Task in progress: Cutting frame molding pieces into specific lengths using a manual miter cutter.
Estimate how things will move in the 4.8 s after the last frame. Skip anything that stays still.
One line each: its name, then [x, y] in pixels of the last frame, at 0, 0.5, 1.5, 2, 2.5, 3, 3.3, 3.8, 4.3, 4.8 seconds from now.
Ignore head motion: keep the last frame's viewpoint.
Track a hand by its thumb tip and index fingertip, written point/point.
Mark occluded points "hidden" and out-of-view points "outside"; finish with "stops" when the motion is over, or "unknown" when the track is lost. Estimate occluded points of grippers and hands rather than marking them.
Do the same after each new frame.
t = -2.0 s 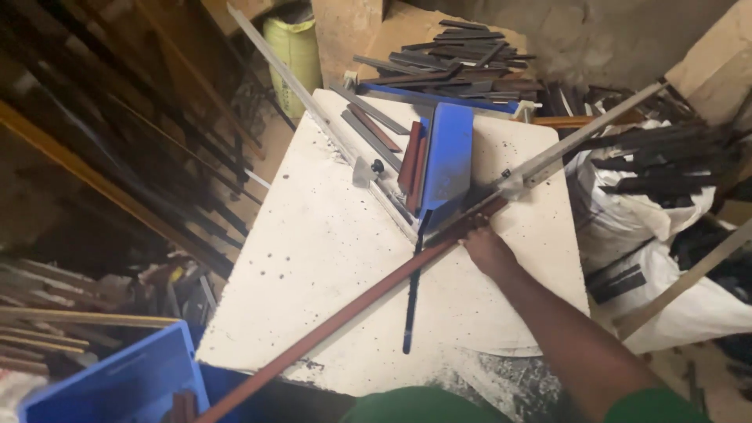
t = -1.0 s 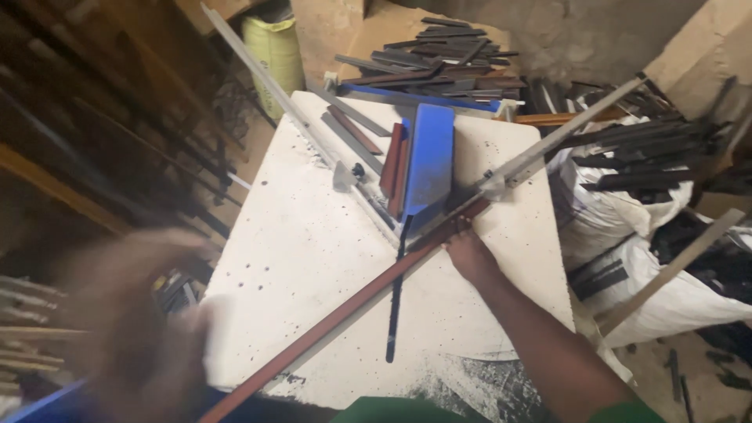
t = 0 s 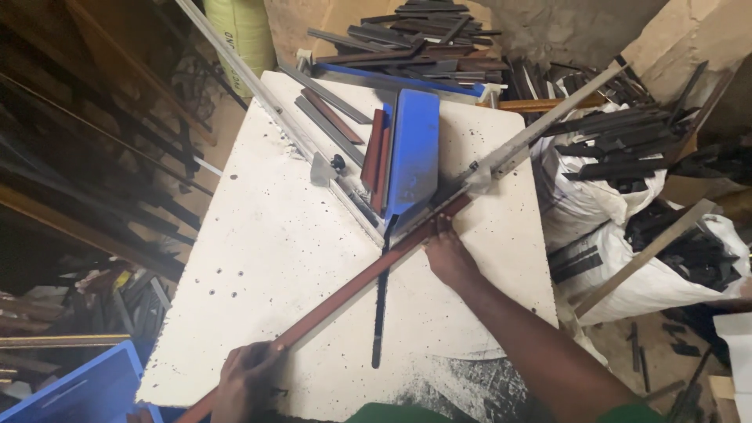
long red-brown molding strip: [329, 305] [305, 327] [266, 351] [257, 381] [325, 309] [298, 328] [266, 352] [203, 414] [278, 373] [311, 326]
short red-brown molding piece: hidden hidden hidden hidden hidden hidden hidden [429, 294] [458, 315] [458, 315]
left hand: [268, 368]/[282, 346] [275, 366]/[291, 336] [281, 356]/[292, 335] [316, 346]/[327, 331] [307, 338]/[315, 320] [292, 346]/[302, 327] [291, 340]/[302, 327] [294, 351]/[303, 336] [365, 319]/[369, 303] [280, 363]/[292, 336]
right hand: [424, 247]/[436, 220] [417, 251]/[433, 222] [415, 245]/[435, 226] [421, 309]/[425, 285] [418, 255]/[428, 229] [413, 251]/[427, 228] [413, 247]/[435, 231] [417, 299]/[424, 262] [399, 296]/[415, 261] [427, 245]/[442, 221]

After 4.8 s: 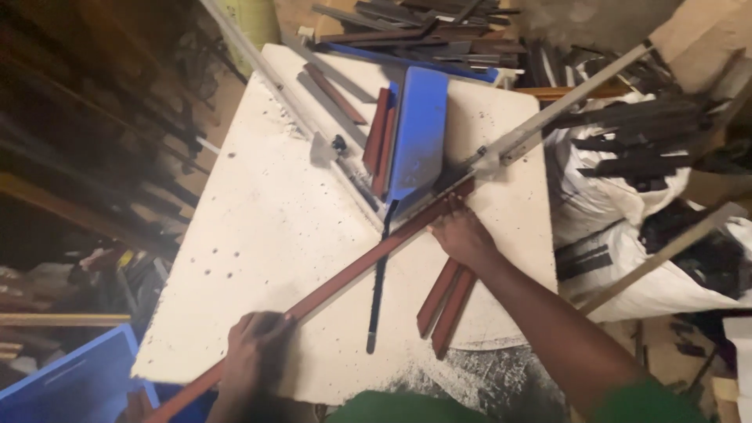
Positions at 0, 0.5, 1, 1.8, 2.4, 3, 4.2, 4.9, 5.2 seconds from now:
long red-brown molding strip: [311, 302] [269, 324] [226, 368] [334, 289] [274, 322] [226, 366] [304, 304] [226, 370] [267, 354]
short red-brown molding piece: hidden hidden [433, 258] [473, 310] stops
short red-brown molding piece: hidden hidden hidden hidden hidden [433, 256] [467, 305] stops
short red-brown molding piece: hidden hidden hidden hidden hidden hidden hidden [435, 246] [455, 292]
left hand: [279, 335]/[292, 311] [288, 324]/[294, 309] [288, 323]/[288, 314] [319, 325]/[326, 301] [293, 325]/[302, 303] [290, 327]/[302, 309] [302, 315]/[308, 304] [302, 322]/[303, 313] [344, 310]/[345, 305]
right hand: [431, 227]/[448, 204] [422, 223]/[446, 209] [424, 261]/[434, 222] [424, 241]/[441, 212] [418, 228]/[439, 209] [417, 262]/[423, 237] [427, 230]/[443, 212] [418, 250]/[434, 214] [438, 292]/[442, 266]

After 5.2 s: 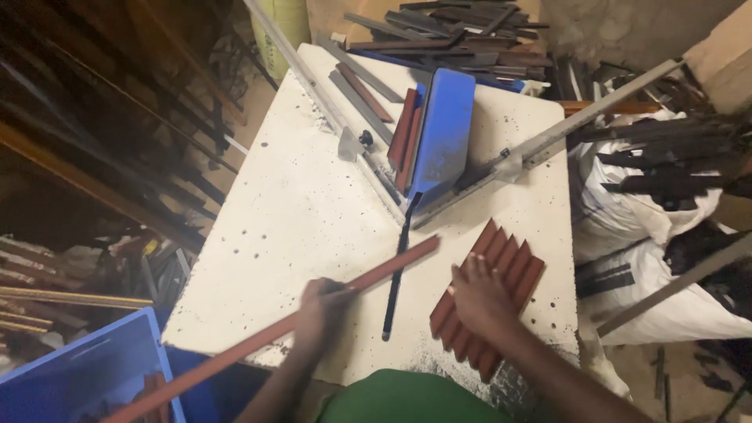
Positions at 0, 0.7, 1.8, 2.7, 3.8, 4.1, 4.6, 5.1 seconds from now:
long red-brown molding strip: [273, 333] [339, 277] [240, 342] [302, 306] [258, 334] [296, 331] [332, 296] [286, 310]
short red-brown molding piece: [462, 278] [493, 311] stops
short red-brown molding piece: hidden hidden [448, 256] [475, 295] stops
short red-brown molding piece: hidden hidden hidden hidden [451, 266] [468, 293] stops
left hand: [351, 296]/[352, 292] [306, 312]/[315, 294] [293, 311]/[303, 304] [277, 329]/[300, 304] [299, 321]/[308, 307] [362, 301]/[371, 294] [308, 324]/[319, 303] [291, 311]/[305, 299]
right hand: [445, 286]/[450, 261] [440, 231]/[460, 207] [426, 274]/[439, 239] [445, 233]/[469, 204] [440, 282]/[449, 244] [422, 295]/[438, 258] [448, 240]/[469, 211] [440, 226]/[468, 213]

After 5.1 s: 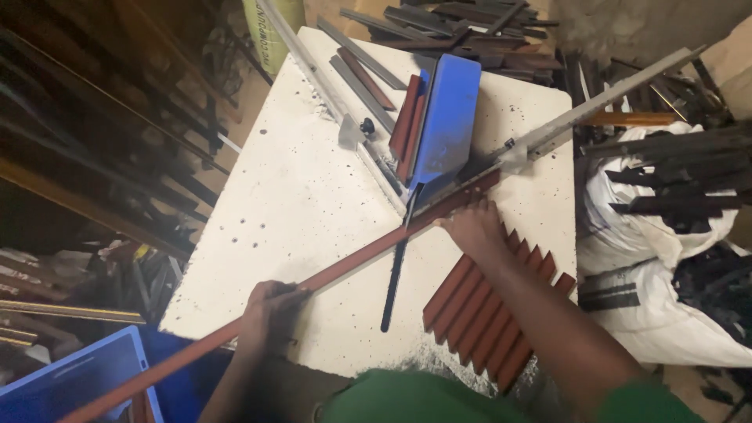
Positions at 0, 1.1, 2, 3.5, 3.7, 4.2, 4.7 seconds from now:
long red-brown molding strip: [282, 301] [312, 306] [302, 291] [380, 256] [381, 251] [383, 246] [340, 284]
left hand: [286, 302]/[301, 290] [375, 281]/[383, 272] [293, 303]/[304, 289] [321, 298]/[330, 286] [323, 293]/[330, 285] [318, 293]/[327, 279] [332, 296]/[336, 291]
right hand: [437, 222]/[466, 209] [416, 265]/[434, 234] [434, 226]/[458, 214] [439, 234]/[463, 212] [440, 230]/[462, 218] [445, 223]/[462, 211] [498, 277]/[465, 272]

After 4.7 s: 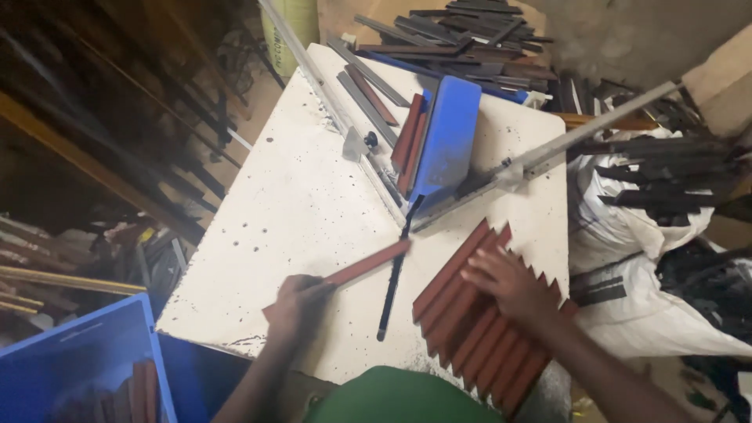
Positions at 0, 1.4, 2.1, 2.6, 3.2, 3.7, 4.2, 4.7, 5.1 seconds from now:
long red-brown molding strip: [337, 280] [441, 215] [447, 227] [401, 215] [387, 211] [388, 201] [379, 189] [297, 243] [272, 244]
short red-brown molding piece: [450, 269] [449, 263] [449, 263] [449, 263] [449, 263] [449, 263] [454, 252] [428, 239] [379, 223]
left hand: [329, 291]/[333, 286] [281, 279]/[283, 264] [286, 279]/[282, 267] [344, 261]/[340, 240] [375, 212]/[381, 186] [387, 207]/[375, 168] [385, 210]/[372, 163] [330, 250]/[312, 219] [384, 239]/[372, 212]
right hand: [495, 276]/[463, 271] [437, 227]/[463, 221] [473, 212]/[475, 212] [440, 249]/[437, 229] [520, 319]/[524, 301] [524, 307]/[527, 277] [494, 251]/[483, 230] [470, 251]/[477, 241] [426, 254]/[425, 241]

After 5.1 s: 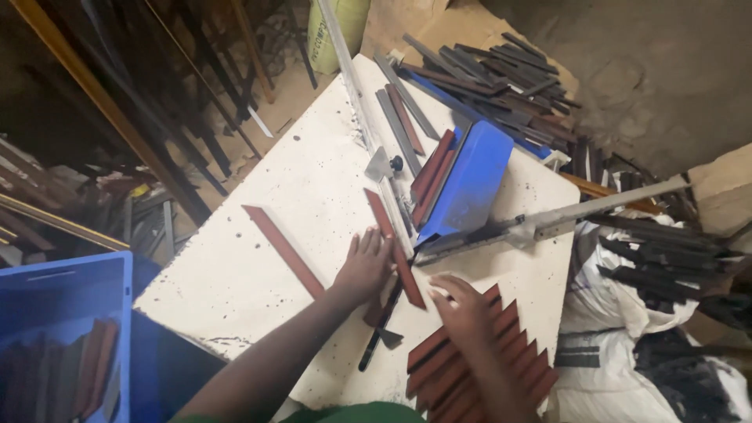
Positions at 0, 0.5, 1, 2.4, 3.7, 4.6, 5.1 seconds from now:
short red-brown molding piece: [452, 327] [452, 327] [452, 327] [519, 316] [466, 322] [525, 324] [683, 320]
short red-brown molding piece: [395, 249] [395, 228] [392, 224] [392, 224] [395, 221] stops
left hand: [392, 265]/[385, 234] [388, 240]/[389, 198] [396, 237]/[388, 190] [391, 247]/[388, 196] [392, 243]/[394, 192] [390, 240]/[389, 192] [391, 236]/[392, 188]
right hand: [433, 292]/[435, 278] [517, 345]/[521, 332] [518, 368]/[523, 351] [550, 347]/[547, 332] [503, 370]/[498, 338] [546, 375]/[553, 339] [657, 409]/[660, 393]

